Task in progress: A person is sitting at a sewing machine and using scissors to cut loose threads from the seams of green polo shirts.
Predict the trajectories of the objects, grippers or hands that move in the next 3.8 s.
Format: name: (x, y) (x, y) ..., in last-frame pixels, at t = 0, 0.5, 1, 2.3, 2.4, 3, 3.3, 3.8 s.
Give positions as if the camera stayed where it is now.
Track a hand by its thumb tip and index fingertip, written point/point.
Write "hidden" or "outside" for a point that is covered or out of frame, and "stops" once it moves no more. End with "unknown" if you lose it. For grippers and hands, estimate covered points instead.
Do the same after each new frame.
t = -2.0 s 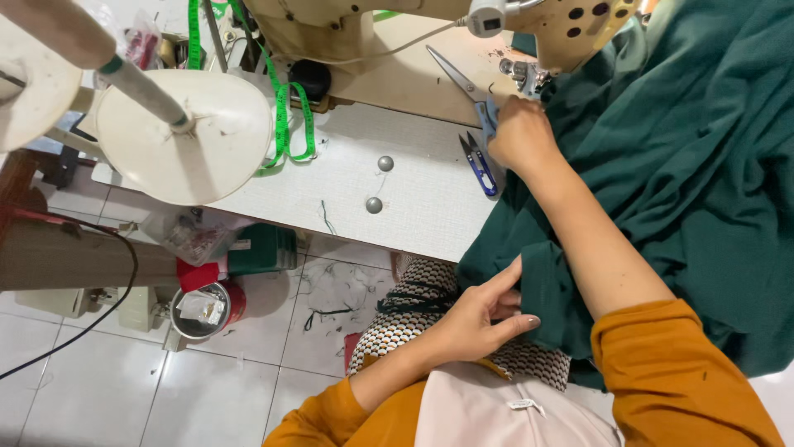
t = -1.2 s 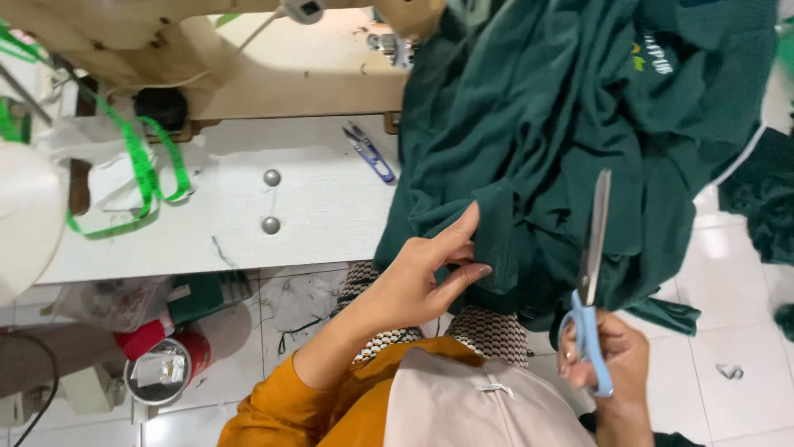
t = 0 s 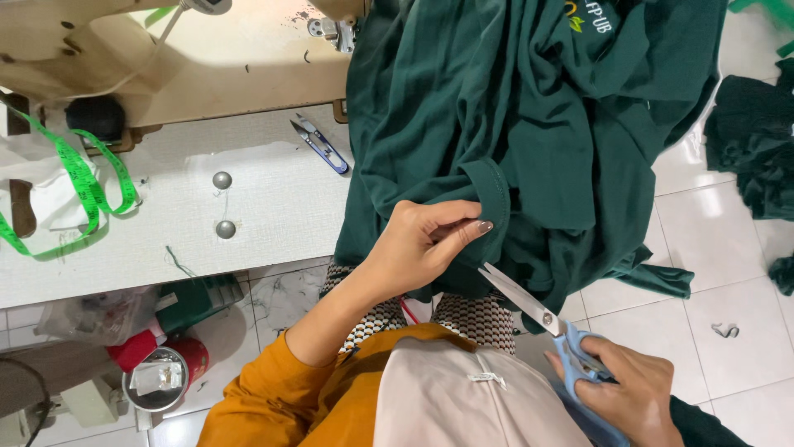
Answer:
large scissors with light blue handles: (551, 323) (550, 322) (550, 328) (516, 326) (516, 324) (512, 322) (509, 322) (505, 320)
left hand: (487, 231)/(467, 245) (487, 231)/(468, 246) (486, 233)/(471, 249) (481, 267)/(488, 255) (480, 265)/(483, 255) (481, 267)/(485, 259) (483, 278)/(487, 262) (478, 274)/(480, 278)
right hand: (549, 361)/(583, 355) (551, 364)/(581, 361) (550, 371)/(578, 363) (494, 360)/(527, 363) (517, 368)/(531, 358) (490, 346)/(514, 356) (485, 349)/(509, 355) (478, 355)/(506, 350)

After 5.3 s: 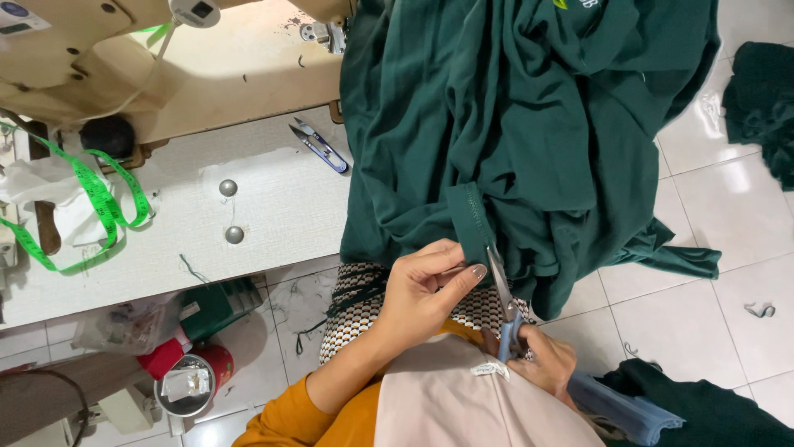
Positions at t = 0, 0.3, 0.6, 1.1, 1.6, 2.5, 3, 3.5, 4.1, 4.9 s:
large scissors with light blue handles: (509, 308) (506, 311) (505, 310) (504, 310) (501, 310) (499, 310) (501, 312) (497, 313) stops
left hand: (482, 277)/(491, 267) (480, 272)/(485, 270) (479, 278)/(473, 289) (479, 280)/(488, 269) (475, 277)/(460, 294) (480, 286)/(474, 295) (481, 289)/(481, 294) (473, 274)/(451, 297) (472, 289)/(482, 287) (462, 278)/(459, 295)
right hand: (487, 335)/(510, 348) (489, 357)/(508, 354) (482, 352)/(508, 351) (483, 336)/(507, 352) (475, 346)/(499, 341) (488, 371)/(519, 358) (477, 347)/(508, 359) (471, 357)/(499, 363) (491, 349)/(509, 358) (462, 344)/(506, 366)

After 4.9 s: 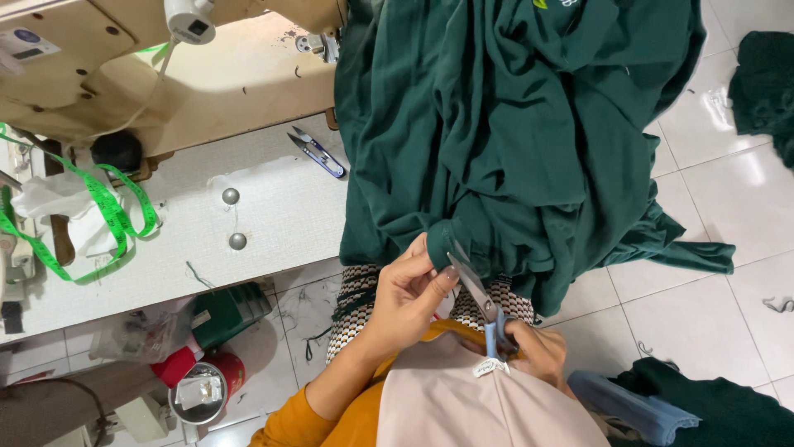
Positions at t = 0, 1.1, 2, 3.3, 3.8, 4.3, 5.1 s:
large scissors with light blue handles: (490, 308) (490, 303) (487, 305) (541, 249) (507, 234) (601, 195) (476, 184)
left hand: (456, 275)/(454, 292) (458, 284)/(463, 289) (452, 279)/(422, 303) (462, 348)/(485, 310) (412, 337)/(430, 338) (477, 397)/(484, 364) (477, 380)/(471, 373)
right hand: (461, 341)/(505, 362) (469, 336)/(500, 348) (463, 341)/(509, 354) (493, 318)/(503, 297) (485, 339)/(477, 295) (541, 302)/(531, 258) (512, 250)/(456, 266)

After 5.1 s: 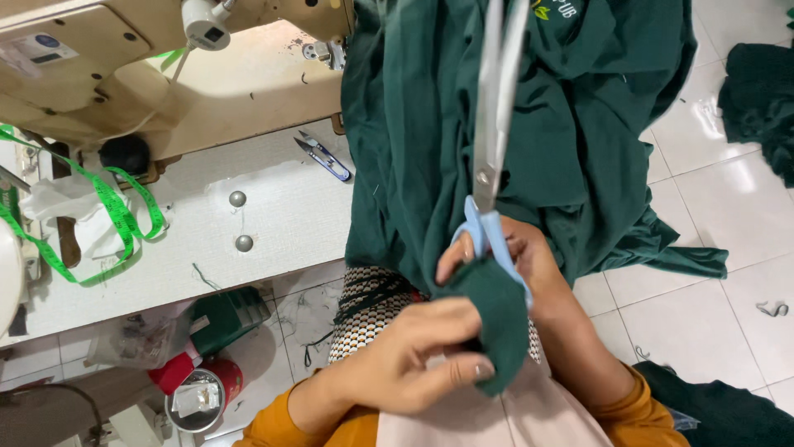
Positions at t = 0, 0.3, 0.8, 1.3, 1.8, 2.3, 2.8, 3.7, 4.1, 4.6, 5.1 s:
large scissors with light blue handles: (485, 186) (580, 187) (547, 244) (540, 290) (544, 207) (578, 201) (558, 231) (558, 188) (550, 215) (519, 298) (512, 299)
left hand: (489, 372)/(482, 368) (458, 264)/(419, 186) (454, 257)/(447, 205) (437, 240)/(434, 172) (444, 231)/(459, 215) (393, 202)/(403, 159) (428, 238)/(419, 174) (450, 239)/(430, 170) (450, 244)/(418, 177) (453, 242)/(439, 191) (454, 245)/(460, 235)
right hand: (521, 249)/(465, 267) (499, 263)/(522, 248) (497, 305)/(519, 289) (510, 349)/(528, 341) (463, 260)/(494, 243) (490, 281)/(518, 266) (506, 309)/(529, 292) (483, 268)/(509, 253) (487, 289)/(515, 266) (505, 338)/(541, 337) (493, 339)/(531, 336)

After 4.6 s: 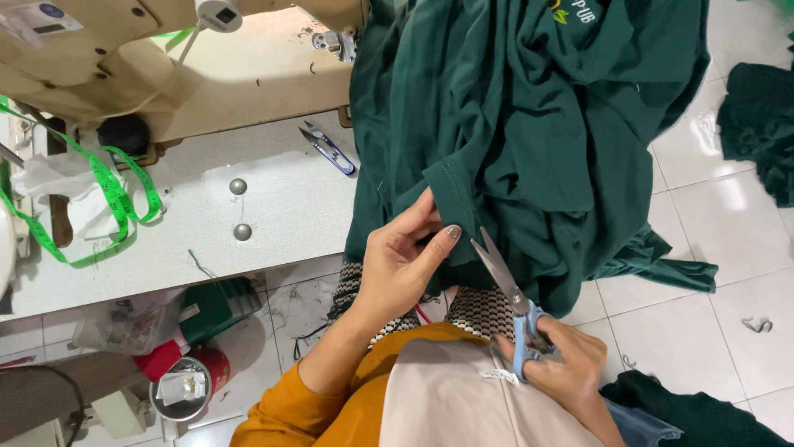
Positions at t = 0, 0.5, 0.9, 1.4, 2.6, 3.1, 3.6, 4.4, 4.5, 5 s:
left hand: (456, 239)/(444, 187) (457, 242)/(462, 232) (459, 244)/(465, 249) (464, 250)/(471, 258) (467, 265)/(475, 258) (471, 272)/(478, 270) (474, 269)/(460, 290) (469, 272)/(478, 262) (470, 274)/(477, 268) (471, 276)/(477, 271)
right hand: (500, 338)/(535, 339) (488, 339)/(526, 338) (495, 339)/(530, 339) (491, 339)/(530, 339) (484, 343)/(521, 347) (484, 345)/(521, 346) (487, 342)/(524, 349) (473, 348)/(521, 353) (474, 349)/(521, 351) (487, 333)/(516, 347)

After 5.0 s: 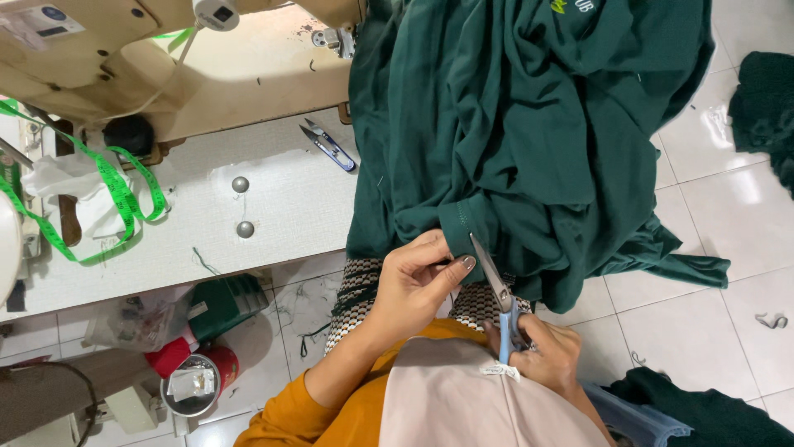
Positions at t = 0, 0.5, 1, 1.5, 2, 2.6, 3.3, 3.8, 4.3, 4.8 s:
large scissors with light blue handles: (504, 297) (500, 302) (501, 301) (499, 301) (499, 304) (503, 305) (503, 300) (580, 281) (585, 262) (491, 196)
left hand: (471, 271)/(476, 266) (467, 269)/(472, 269) (469, 277)/(475, 276) (455, 257)/(467, 238) (460, 272)/(471, 249) (467, 277)/(477, 265) (470, 273)/(446, 297) (464, 300)/(457, 314) (462, 344)/(459, 341) (440, 255)/(418, 199)
right hand: (489, 328)/(518, 343) (468, 345)/(525, 357) (478, 342)/(521, 346) (485, 333)/(518, 350) (475, 347)/(521, 352) (476, 347)/(511, 327) (487, 334)/(520, 347) (519, 354)/(539, 319) (500, 301)/(529, 286) (455, 277)/(471, 256)

